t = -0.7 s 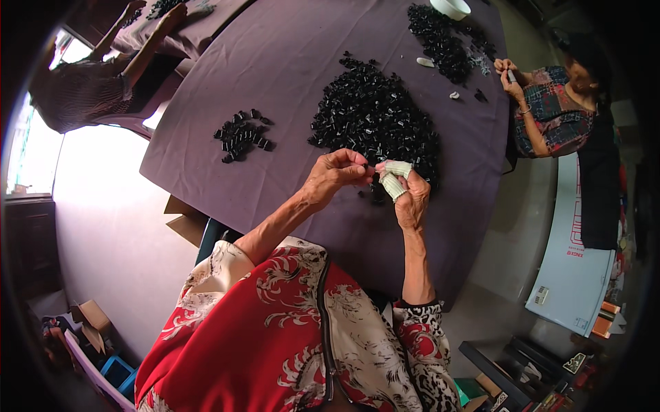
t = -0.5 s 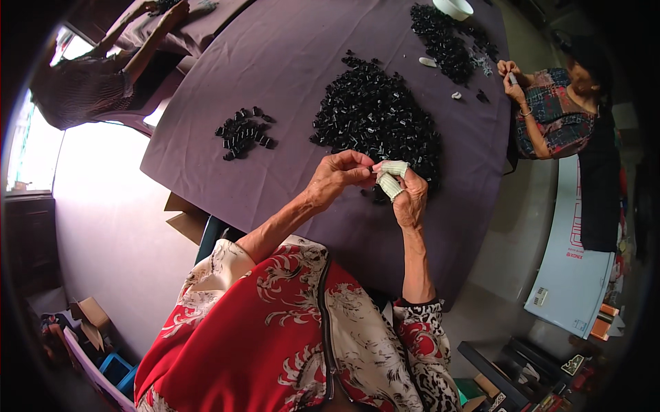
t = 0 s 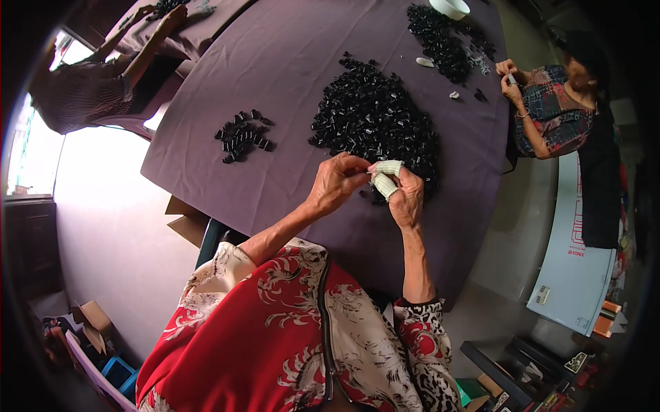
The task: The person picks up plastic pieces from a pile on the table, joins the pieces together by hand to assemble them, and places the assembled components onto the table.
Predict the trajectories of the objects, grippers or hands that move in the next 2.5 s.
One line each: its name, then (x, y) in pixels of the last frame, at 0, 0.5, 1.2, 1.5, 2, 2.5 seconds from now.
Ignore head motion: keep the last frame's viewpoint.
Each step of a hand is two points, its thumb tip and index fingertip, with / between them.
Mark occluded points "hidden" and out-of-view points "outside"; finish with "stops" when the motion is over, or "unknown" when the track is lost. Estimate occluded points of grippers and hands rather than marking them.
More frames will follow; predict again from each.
small black plastic piece: (370, 171) (379, 174) (378, 146) (369, 135) (371, 145) (376, 153)
left hand: (368, 177)/(370, 170) (370, 169)/(378, 167) (372, 149)/(377, 147) (363, 139)/(367, 136) (363, 146)/(368, 143) (371, 155)/(375, 152)
right hand: (382, 176)/(376, 170) (390, 177)/(389, 171) (393, 172)/(395, 165) (386, 192)/(387, 188) (392, 198)/(393, 191) (385, 204)/(388, 199)

